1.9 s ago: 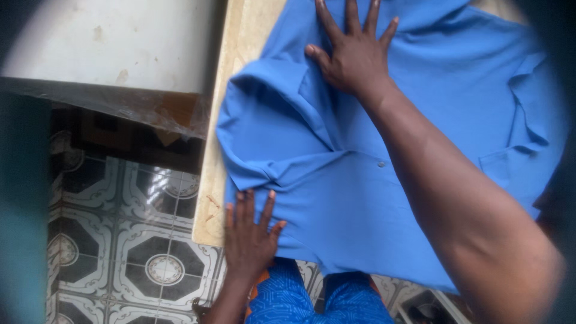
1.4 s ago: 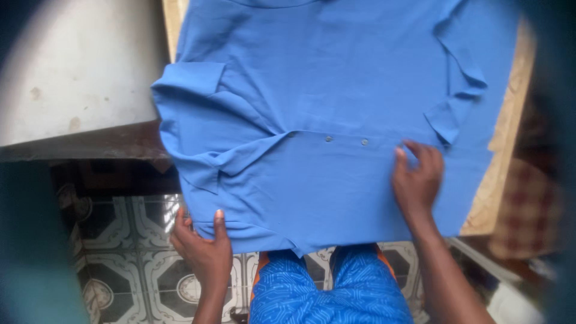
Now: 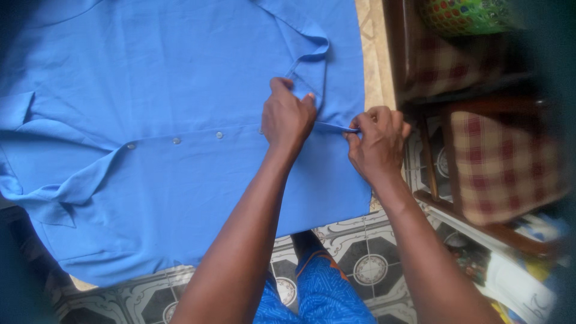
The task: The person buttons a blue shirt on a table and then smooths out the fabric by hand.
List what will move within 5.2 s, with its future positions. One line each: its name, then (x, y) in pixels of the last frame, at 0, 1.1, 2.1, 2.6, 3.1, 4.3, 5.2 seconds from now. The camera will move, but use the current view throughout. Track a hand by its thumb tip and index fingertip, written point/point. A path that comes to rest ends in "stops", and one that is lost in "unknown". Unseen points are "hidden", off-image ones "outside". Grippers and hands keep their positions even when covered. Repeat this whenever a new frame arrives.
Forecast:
blue button-up shirt: (189, 117) (199, 92) (201, 92) (203, 95) (196, 88) (187, 53) (207, 59)
left hand: (311, 94)/(285, 84) (281, 17)/(282, 7) outside outside outside outside (128, 50)/(75, 13)
right hand: (349, 135)/(354, 127) (333, 44)/(342, 28) (327, 9)/outside (318, 33)/(336, 8) (336, 58)/(355, 37) (308, 87)/(332, 50) (309, 37)/outside

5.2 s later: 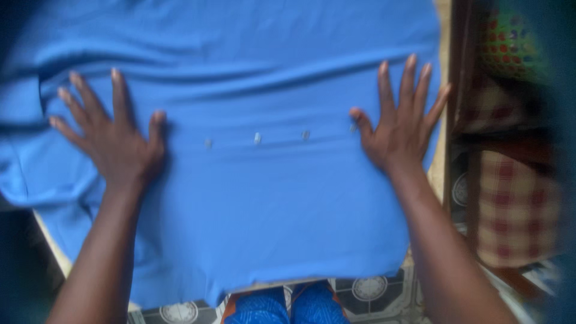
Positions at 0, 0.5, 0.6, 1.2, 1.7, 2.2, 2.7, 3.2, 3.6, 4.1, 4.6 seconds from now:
blue button-up shirt: (243, 126) (234, 109) (232, 110) (224, 120) (202, 137) (129, 143) (115, 135) (117, 138) (100, 141) (116, 152) (201, 138)
left hand: (164, 112)/(116, 73) (248, 209)/(219, 175) (249, 219)/(217, 186) (237, 228)/(199, 196) (103, 252)/(70, 235) (49, 227)/(26, 211) (34, 170)/(30, 171) (82, 230)/(61, 221) (64, 222)/(61, 226) (83, 237)/(70, 222) (101, 223)/(75, 200)
right hand: (352, 112)/(384, 64) (264, 218)/(279, 171) (274, 229)/(286, 184) (322, 202)/(346, 162) (305, 193)/(330, 169) (80, 176)/(60, 163) (72, 151)/(62, 144) (118, 213)/(109, 176) (50, 193)/(40, 172) (95, 222)/(72, 195) (348, 173)/(397, 136)

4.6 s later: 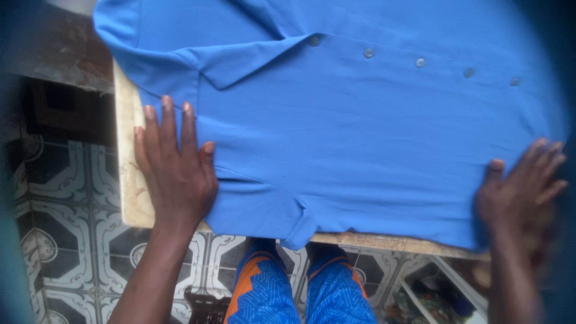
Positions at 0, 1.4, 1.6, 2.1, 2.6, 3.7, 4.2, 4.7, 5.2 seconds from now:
blue button-up shirt: (369, 81) (368, 52) (359, 47) (377, 68) (371, 69) (375, 66) (348, 85) (350, 106) (365, 132)
left hand: (208, 143)/(185, 106) outside outside (329, 23)/outside (340, 27)/outside (326, 34)/outside (272, 22)/outside (198, 180)/(151, 181) (204, 190)/(195, 176)
right hand: (481, 157)/(530, 135) (422, 35)/outside (419, 33)/outside (459, 54)/(494, 7) (348, 35)/outside (530, 69)/(549, 52) (477, 192)/(506, 184) (454, 194)/(473, 191) (475, 205)/(465, 205)

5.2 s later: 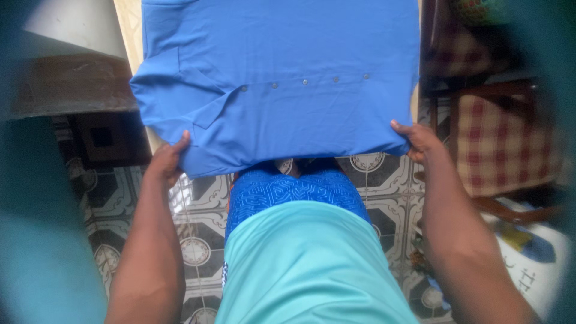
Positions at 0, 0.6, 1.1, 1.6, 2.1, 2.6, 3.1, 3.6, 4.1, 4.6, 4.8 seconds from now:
blue button-up shirt: (288, 76) (284, 84) (274, 164) (250, 132) (253, 31) outside outside outside outside outside outside
left hand: (187, 134)/(185, 135) (119, 124)/(132, 116) (0, 152)/(5, 162) (27, 29)/(38, 53) outside outside (223, 58)/(177, 31) (218, 35)/(188, 25) outside/(194, 0) outside outside
right hand: (396, 118)/(397, 124) (442, 128)/(438, 112) (522, 207)/(517, 207) (466, 100)/(464, 97) outside outside (334, 39)/(358, 6) (364, 21)/(374, 18) outside outside outside

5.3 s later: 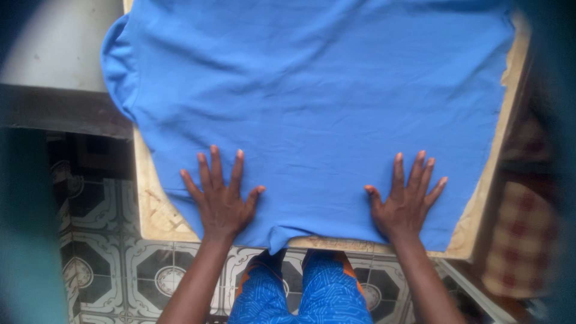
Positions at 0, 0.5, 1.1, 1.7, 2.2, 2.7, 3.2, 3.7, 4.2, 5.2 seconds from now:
blue button-up shirt: (311, 108) (303, 135) (295, 138) (312, 116) (319, 114) (303, 107) (307, 113) (303, 131) (282, 154) (272, 127)
left hand: (263, 189)/(241, 155) (193, 171)/(160, 142) (247, 178)/(233, 143) (328, 196)/(304, 152) (331, 202)/(305, 157) (330, 202)/(306, 155) (282, 226)/(271, 185) (177, 219)/(151, 206) (206, 264)/(200, 264) (198, 188)/(179, 180)
right hand: (366, 188)/(398, 156) (370, 189)/(405, 162) (397, 195)/(444, 174) (450, 210)/(489, 204) (393, 155)/(416, 114) (349, 197)/(374, 165) (348, 216)/(378, 183) (410, 233)/(442, 226) (401, 253)/(424, 260) (420, 216)/(434, 209)

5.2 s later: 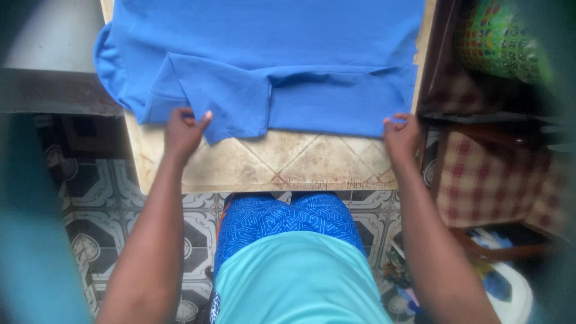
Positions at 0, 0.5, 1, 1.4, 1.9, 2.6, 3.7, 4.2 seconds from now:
blue button-up shirt: (265, 54) (279, 55) (283, 59) (281, 57) (283, 60) (283, 47) (301, 47) (303, 52)
left hand: (209, 113)/(191, 111) (177, 57)/(180, 62) (174, 115)/(163, 113) (159, 120)/(159, 120) (173, 127)/(160, 130) (293, 89)/(294, 77) (327, 131)/(316, 101) (318, 127)/(312, 100)
right hand: (385, 121)/(395, 117) (379, 139)/(390, 135) (401, 124)/(400, 125) (407, 125)/(409, 123) (406, 127)/(413, 127) (383, 88)/(389, 71) (386, 136)/(410, 105) (312, 130)/(328, 94)

